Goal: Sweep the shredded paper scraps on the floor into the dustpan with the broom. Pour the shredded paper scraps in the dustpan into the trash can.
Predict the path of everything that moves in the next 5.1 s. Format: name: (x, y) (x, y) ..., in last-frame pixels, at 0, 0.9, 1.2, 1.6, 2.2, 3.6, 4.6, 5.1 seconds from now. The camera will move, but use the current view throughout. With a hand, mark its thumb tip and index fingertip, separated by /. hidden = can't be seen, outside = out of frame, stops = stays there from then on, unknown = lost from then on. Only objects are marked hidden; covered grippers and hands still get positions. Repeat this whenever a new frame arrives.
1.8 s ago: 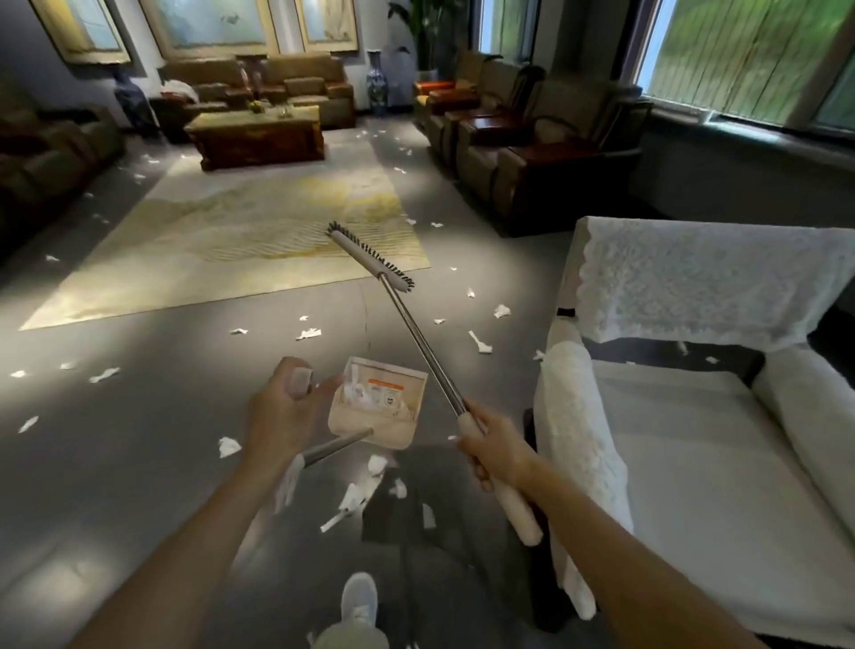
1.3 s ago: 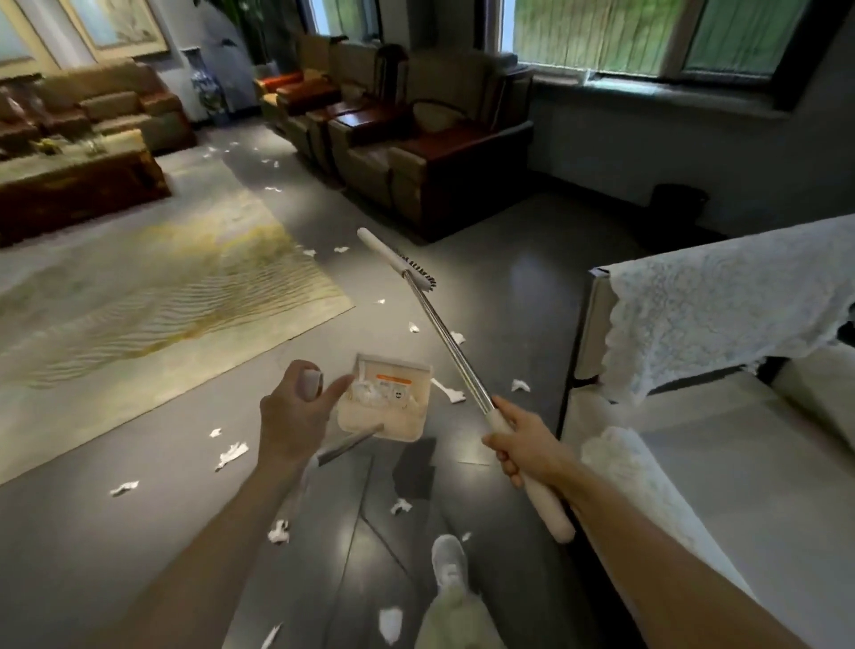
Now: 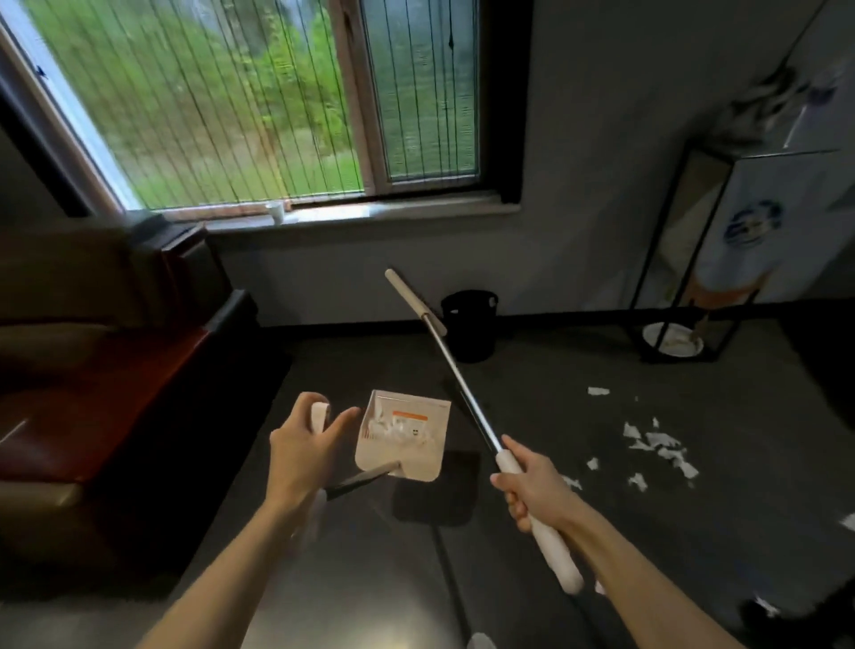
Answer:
broom with metal shaft and white grip: (473, 407) (435, 251) (444, 242) (449, 237) (447, 237) (418, 243) (410, 241) (412, 238)
beige long-handled dustpan: (402, 436) (387, 211) (396, 210) (406, 205) (411, 199) (403, 206) (397, 209) (390, 205)
bunch of white paper scraps: (391, 428) (385, 207) (396, 206) (407, 199) (411, 197) (407, 205) (401, 208) (394, 206)
left hand: (357, 408)/(336, 415) (382, 201)/(375, 200) (394, 190)/(390, 185) (403, 174)/(399, 167) (415, 184)/(416, 176) (404, 241)/(391, 257) (385, 255)/(386, 257) (393, 233)/(391, 233)
right hand: (494, 480)/(503, 431) (427, 279)/(445, 268) (432, 270)/(450, 257) (436, 260)/(455, 246) (432, 258)/(451, 246) (405, 265)/(424, 251) (399, 256)/(417, 246) (400, 254)/(420, 243)

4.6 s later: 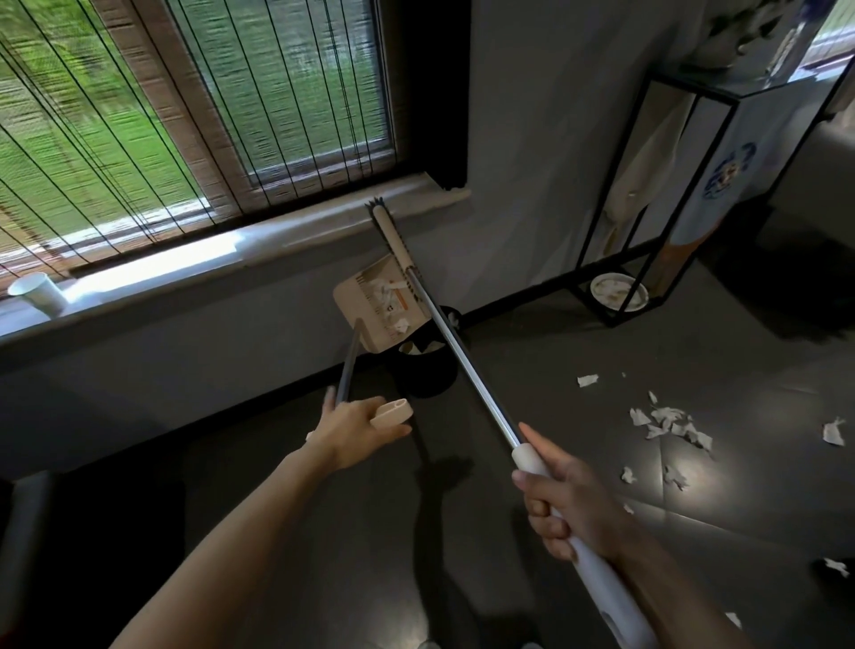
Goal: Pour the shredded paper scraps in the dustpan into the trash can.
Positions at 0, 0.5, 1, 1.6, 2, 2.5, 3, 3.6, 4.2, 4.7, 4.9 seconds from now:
broom with metal shaft and white grip: (497, 415) (504, 412) (540, 398) (566, 414) (583, 415) (587, 425) (580, 408) (602, 428) (612, 432) (600, 415) (604, 412)
beige long-handled dustpan: (381, 305) (378, 310) (417, 286) (418, 300) (435, 302) (441, 309) (437, 300) (465, 304) (467, 317) (462, 320) (477, 313)
bunch of white paper scraps: (389, 301) (383, 310) (407, 293) (409, 326) (419, 326) (429, 340) (421, 324) (430, 341) hidden hidden hidden
left hand: (405, 420)/(396, 410) (419, 379)/(396, 365) (425, 320)/(404, 304) (441, 372)/(447, 347) (459, 381)/(462, 359) (461, 380)/(465, 359) (470, 376)/(472, 351) (482, 408)/(489, 386) (478, 422)/(490, 410) (463, 441)/(479, 425) (478, 386)/(485, 366)
right hand: (509, 479)/(511, 416) (515, 477)/(518, 413) (547, 466)/(551, 401) (570, 474)/(574, 411) (587, 478)/(592, 413) (590, 486)/(594, 424) (585, 471)/(591, 413) (606, 488)/(609, 429) (614, 488)/(617, 430) (604, 476)/(609, 419) (606, 469)/(609, 414)

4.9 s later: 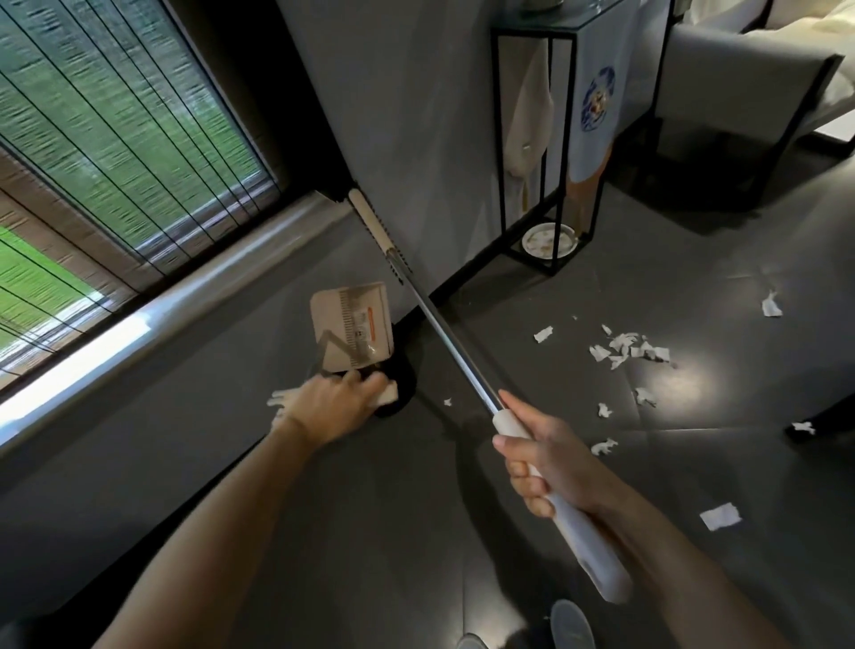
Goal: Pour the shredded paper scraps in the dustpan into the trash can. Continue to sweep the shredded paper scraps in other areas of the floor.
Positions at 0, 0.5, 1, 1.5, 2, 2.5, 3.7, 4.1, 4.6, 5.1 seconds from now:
broom with metal shaft and white grip: (481, 385) (490, 323) (589, 413) outside hidden hidden hidden hidden hidden hidden
beige long-handled dustpan: (353, 327) (329, 306) (515, 587) outside hidden hidden hidden hidden hidden hidden
left hand: (375, 396)/(380, 373) (288, 169)/(279, 104) (477, 366)/(466, 322) outside unknown
right hand: (491, 441)/(491, 383) (501, 386)/(506, 326) (590, 508)/(615, 422) outside unknown

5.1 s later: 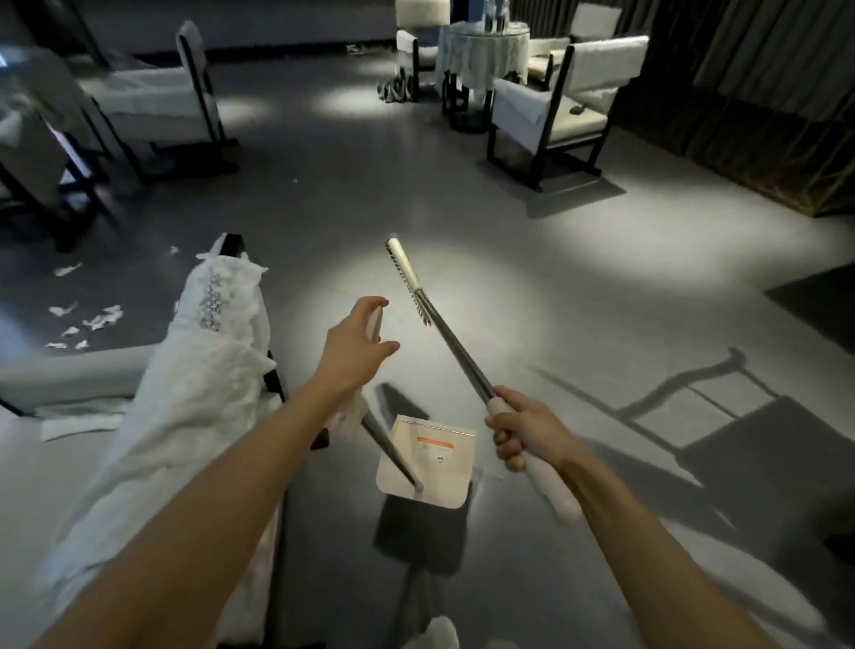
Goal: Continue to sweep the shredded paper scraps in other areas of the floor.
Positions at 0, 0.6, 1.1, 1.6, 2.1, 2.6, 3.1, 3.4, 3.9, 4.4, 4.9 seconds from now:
broom with metal shaft and white grip: (474, 375) (364, 172) (269, 141) (252, 106) (248, 88) (259, 86) (267, 100) (266, 104) (245, 116) (233, 146) (238, 163)
beige long-handled dustpan: (426, 462) (349, 218) (265, 165) (237, 124) (239, 102) (230, 91) (227, 96) (225, 100) (205, 110) (185, 128) (170, 141)
left hand: (400, 339)/(388, 299) (315, 171)/(301, 155) (238, 134)/(226, 122) (214, 97)/(205, 86) (214, 81)/(207, 74) (219, 79)/(213, 74) (217, 92)/(209, 88) (209, 95)/(202, 89) (185, 100)/(178, 94) (162, 116)/(152, 111) (136, 130)/(124, 125)
right hand: (487, 426)/(487, 385) (376, 185)/(368, 180) (286, 151)/(280, 150) (262, 114)/(262, 113) (254, 94)/(257, 95) (265, 92)/(263, 91) (273, 106)/(271, 103) (273, 109)/(271, 106) (253, 122)/(251, 115) (239, 149)/(240, 151) (244, 168)/(242, 167)

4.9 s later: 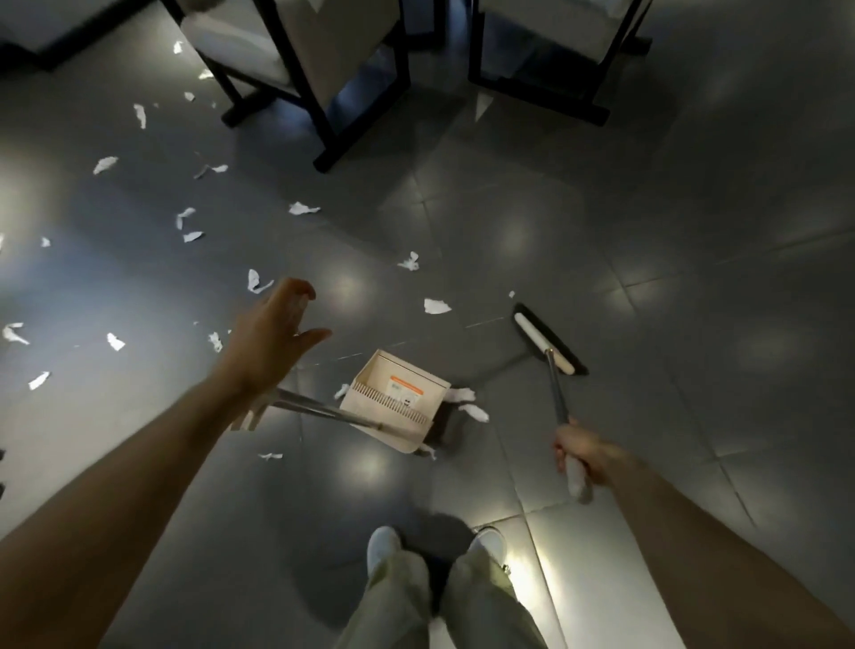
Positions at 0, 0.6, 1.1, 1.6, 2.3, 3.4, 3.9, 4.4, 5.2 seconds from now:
broom with metal shaft and white grip: (560, 401) (341, 461) (207, 301) outside outside outside outside outside outside
beige long-handled dustpan: (394, 401) (180, 508) (67, 358) outside outside outside outside outside outside
left hand: (329, 331)/(312, 293) (117, 417)/(95, 384) outside outside outside outside outside outside outside
right hand: (560, 442)/(559, 422) (335, 541)/(335, 516) (210, 362)/(225, 324) (5, 183)/(16, 170) outside outside outside outside outside

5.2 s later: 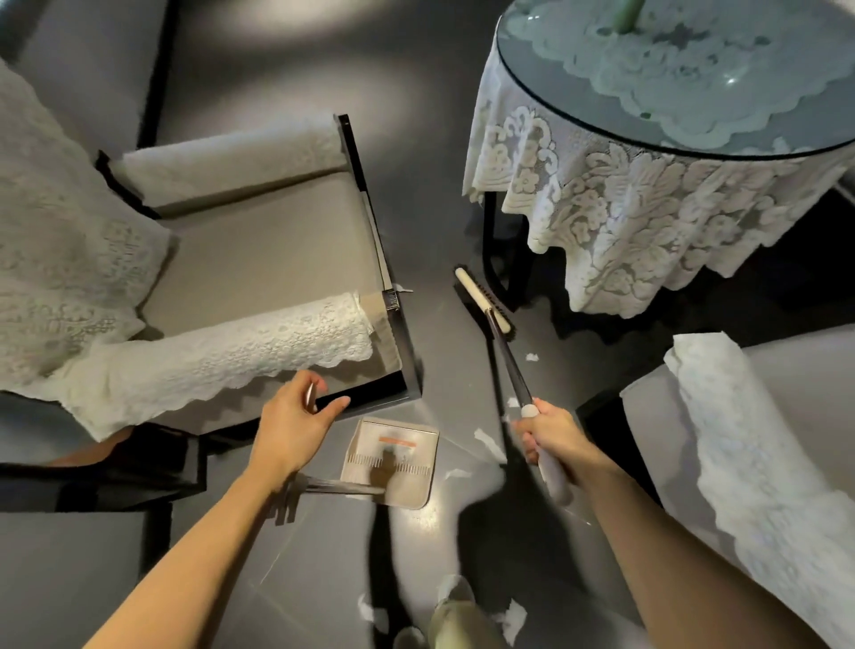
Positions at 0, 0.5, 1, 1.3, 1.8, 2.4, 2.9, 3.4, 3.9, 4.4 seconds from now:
broom with metal shaft and white grip: (517, 381) (468, 292) (471, 303) (527, 377) (575, 401) (548, 403) (511, 590) outside outside outside
beige long-handled dustpan: (390, 463) (404, 368) (400, 367) (396, 420) (397, 462) (402, 428) (358, 612) outside outside outside
twisted white paper scrap: (405, 289) (405, 289) (405, 289) (405, 289) (405, 289) (405, 289) (404, 379) outside hidden hidden
long white paper scrap: (490, 446) (490, 446) (490, 446) (490, 446) (490, 446) (490, 446) (493, 488) (496, 544) (489, 533) (509, 545)
short white paper strip: (514, 401) (514, 401) (514, 401) (514, 401) (514, 401) (514, 401) (488, 447) (455, 503) hidden hidden
left hand: (349, 395)/(324, 394) (349, 334)/(327, 335) (361, 330)/(341, 335) (369, 371)/(346, 373) (363, 416)/(342, 420) (371, 378)/(355, 371) (321, 573)/(287, 559) outside outside outside
right hand: (514, 430)/(515, 411) (480, 322)/(481, 308) (487, 329)/(482, 322) (544, 416)/(541, 400) (580, 447)/(594, 413) (550, 445)/(551, 434) outside/(523, 615) outside outside outside

